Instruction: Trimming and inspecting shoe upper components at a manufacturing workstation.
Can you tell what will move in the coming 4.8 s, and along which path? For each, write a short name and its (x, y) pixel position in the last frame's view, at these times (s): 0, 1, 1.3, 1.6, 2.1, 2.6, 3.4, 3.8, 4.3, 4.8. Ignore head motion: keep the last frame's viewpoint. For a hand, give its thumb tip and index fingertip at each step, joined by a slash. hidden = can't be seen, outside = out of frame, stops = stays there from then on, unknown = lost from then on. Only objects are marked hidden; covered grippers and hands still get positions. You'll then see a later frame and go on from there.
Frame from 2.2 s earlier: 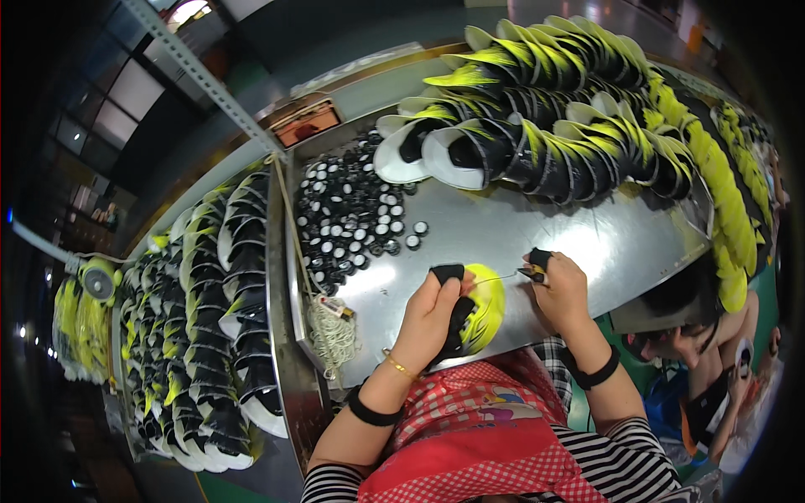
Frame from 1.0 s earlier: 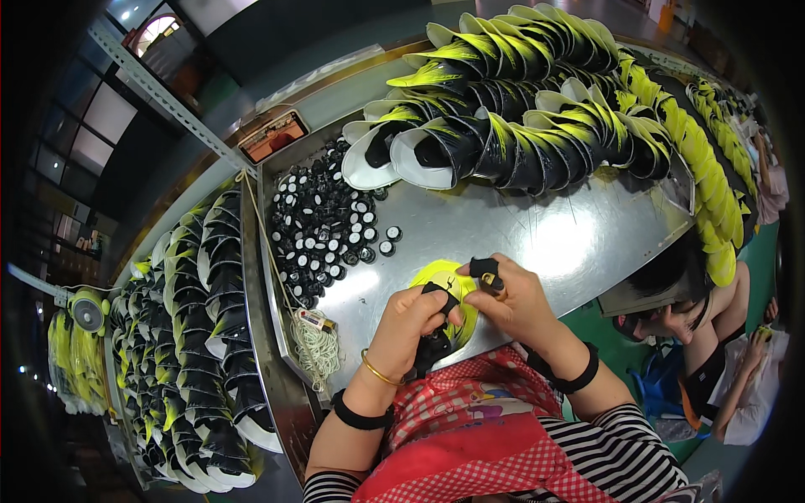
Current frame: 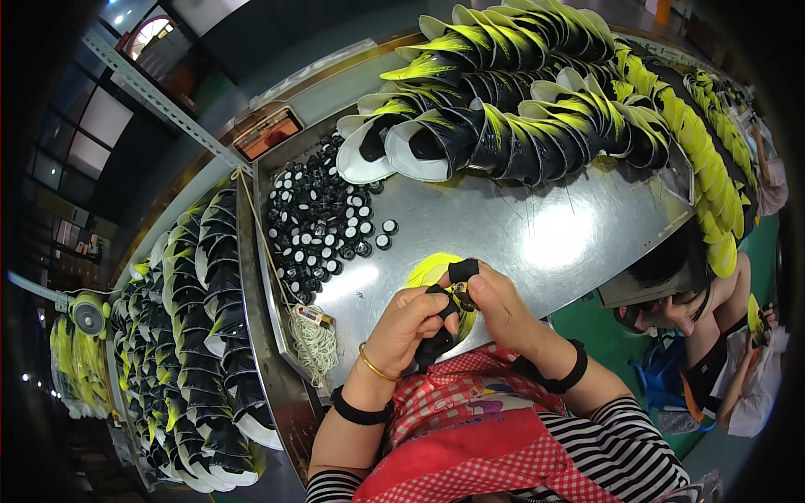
yellow and black shoe upper: (439, 308) (433, 301) (434, 299) (437, 295) (453, 253) (464, 316) (417, 297) (410, 305) (361, 350) (250, 426)
black and gold thread snips: (464, 297) (476, 309) (471, 324) (452, 329) (472, 310) (501, 329) (490, 297) (480, 319) (453, 322) (460, 274)
left hand: (440, 298)/(457, 309) (428, 295)/(431, 285) (407, 272)/(411, 273) (426, 263)/(435, 264) (443, 294)/(452, 287) (449, 309)/(462, 295) (416, 319)/(429, 298) (404, 316)/(420, 301) (407, 394)/(405, 366) (251, 417)/(251, 427)
right hand: (476, 278)/(448, 282) (455, 322)/(459, 319) (441, 335)/(444, 321) (430, 339)/(437, 331) (455, 300)/(449, 281) (453, 339)/(452, 312) (462, 300)/(458, 284) (465, 318)/(457, 285) (420, 322)/(419, 305) (430, 290)/(429, 294)

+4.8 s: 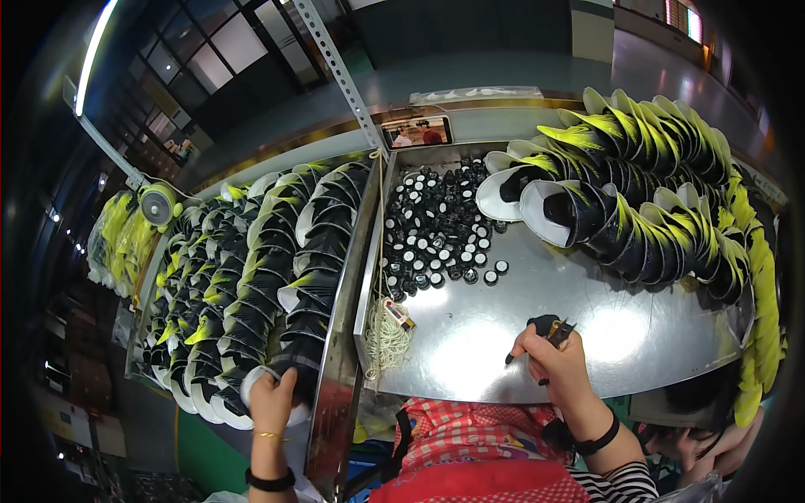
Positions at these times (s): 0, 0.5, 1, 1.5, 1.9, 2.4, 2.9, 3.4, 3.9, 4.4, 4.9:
yellow and black shoe upper: (287, 381) (303, 373) (298, 385) stops
yellow and black shoe upper: (553, 211) (555, 210) (551, 212) (501, 310) (520, 335) (523, 339) stops
black and gold thread snips: (557, 333) (556, 194) (543, 200) hidden hidden hidden (543, 346) (536, 356) (535, 355) (540, 353) (551, 358)
round black lacing dial: hidden hidden hidden hidden hidden hidden (486, 304) (493, 319) (495, 322) (516, 329) hidden
left hand: (291, 372)/(285, 381) (322, 372)/(342, 388) (354, 392)/(336, 408) (475, 383)/(465, 332) (506, 337)/(512, 337) (491, 285)/(491, 279) (477, 307)/(483, 297) (488, 322)/(494, 304) (493, 329)/(495, 305) (510, 331)/(521, 308) (524, 363)/(526, 306)
right hand: (529, 336)/(525, 339) (541, 203)/(562, 193) (537, 208)/(554, 192) (534, 329)/(540, 317) (536, 382)/(540, 375) (512, 372)/(515, 365) (515, 351)/(523, 344) (516, 355)/(525, 348) (516, 358)/(525, 351) (517, 354)/(526, 346) (532, 353)/(538, 339)

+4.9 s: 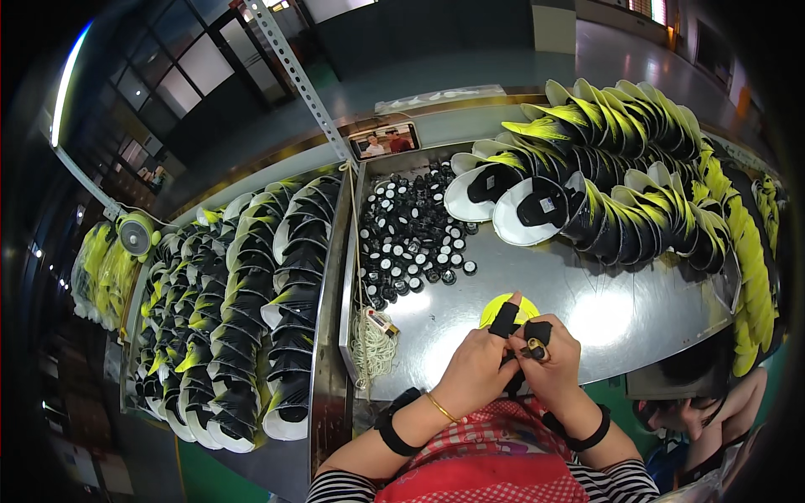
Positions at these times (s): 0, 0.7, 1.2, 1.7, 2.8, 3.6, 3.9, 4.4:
black and gold thread snips: (537, 350) (568, 338) (542, 352) (535, 346) (548, 347) (579, 315) (559, 309) (569, 323)
left hand: (511, 358)/(505, 300) (508, 357)/(497, 345) (491, 326)/(491, 299) (498, 330)/(496, 299) (503, 331)/(498, 301) (497, 365)/(496, 343) (526, 329)/(522, 317) (522, 322)/(521, 319)
right hand: (516, 346)/(521, 332) (532, 344)/(537, 335) (524, 340)/(532, 339) (516, 344)/(527, 343) (526, 343)/(534, 339) (546, 316)/(549, 317) (534, 312)/(539, 311) (539, 320)/(545, 316)

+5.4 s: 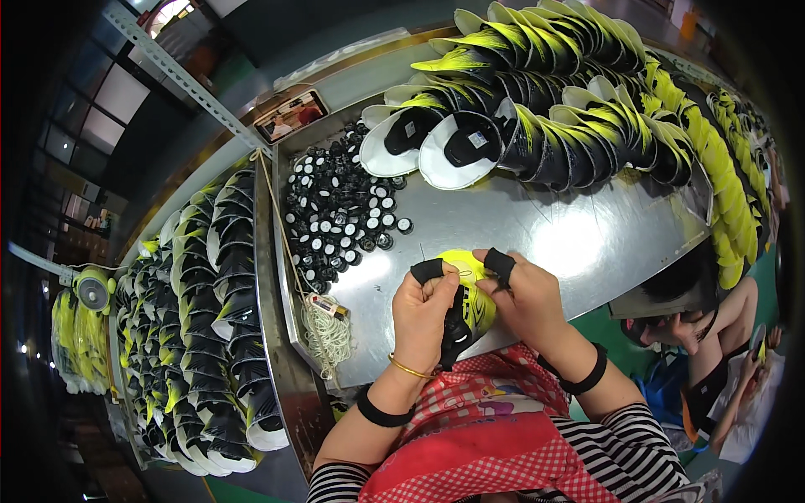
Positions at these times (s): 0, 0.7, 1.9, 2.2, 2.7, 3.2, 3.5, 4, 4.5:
yellow and black shoe upper: (460, 304) (459, 306) (457, 307) (458, 306) (455, 309) (445, 309) (457, 313) stops
black and gold thread snips: (494, 278) (471, 370) (488, 288) (493, 282) (492, 268) (485, 298) (511, 264) (497, 283) (512, 279)
left hand: (452, 276)/(450, 270) (445, 268)/(445, 270) (464, 285)/(464, 283) (467, 289)/(467, 287) (464, 290)/(467, 291) (454, 281)/(452, 280) (471, 277)/(470, 279) (472, 280)/(473, 279) (464, 275)/(467, 273)
right hand: (483, 279)/(490, 259) (474, 406)/(455, 405) (506, 283)/(511, 284) (505, 279)/(505, 268) (510, 270)/(511, 265) (466, 297)/(469, 282) (482, 267)/(490, 261) (492, 277)/(494, 267) (484, 289)/(491, 279)

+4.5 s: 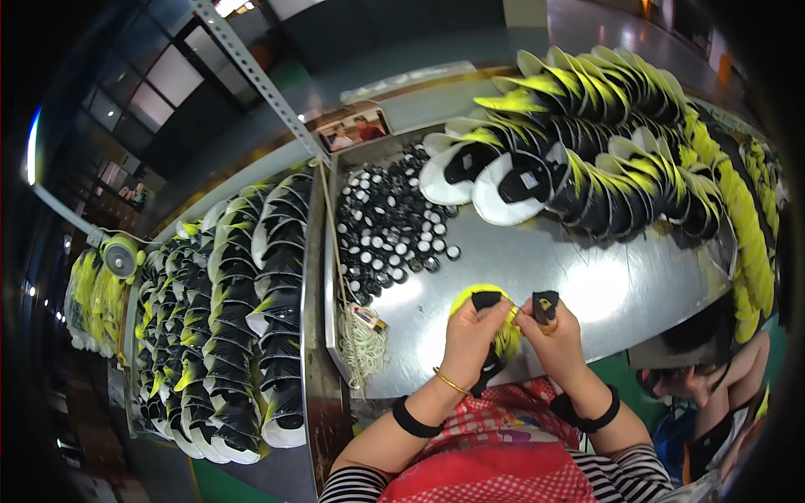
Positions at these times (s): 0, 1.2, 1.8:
black and gold thread snips: (546, 312) (552, 295) (533, 300)
left hand: (504, 303)/(506, 302) (503, 319)/(511, 325) (514, 310)/(528, 324)
right hand: (519, 319)/(527, 310) (566, 290)/(568, 288) (543, 297)/(549, 296)

